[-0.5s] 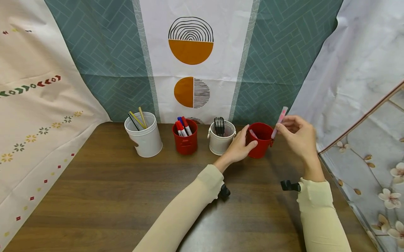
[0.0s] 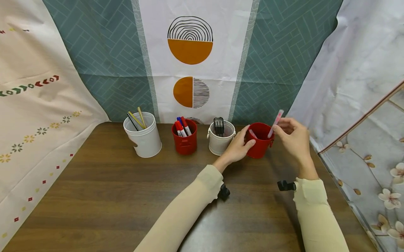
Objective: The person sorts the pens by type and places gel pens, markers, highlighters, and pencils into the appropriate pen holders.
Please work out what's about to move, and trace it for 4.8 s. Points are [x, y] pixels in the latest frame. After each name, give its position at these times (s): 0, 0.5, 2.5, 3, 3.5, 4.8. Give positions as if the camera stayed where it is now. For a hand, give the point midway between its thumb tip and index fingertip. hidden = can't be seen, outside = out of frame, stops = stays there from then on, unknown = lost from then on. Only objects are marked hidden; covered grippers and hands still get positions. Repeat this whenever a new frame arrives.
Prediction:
pink highlighter pen: [275, 124] [269, 129] [260, 133] stops
pink highlighter pen: hidden hidden [305, 163] [293, 135] [279, 116] hidden
right hand: [274, 124] [271, 126] [308, 168] [292, 139] [275, 123] unknown

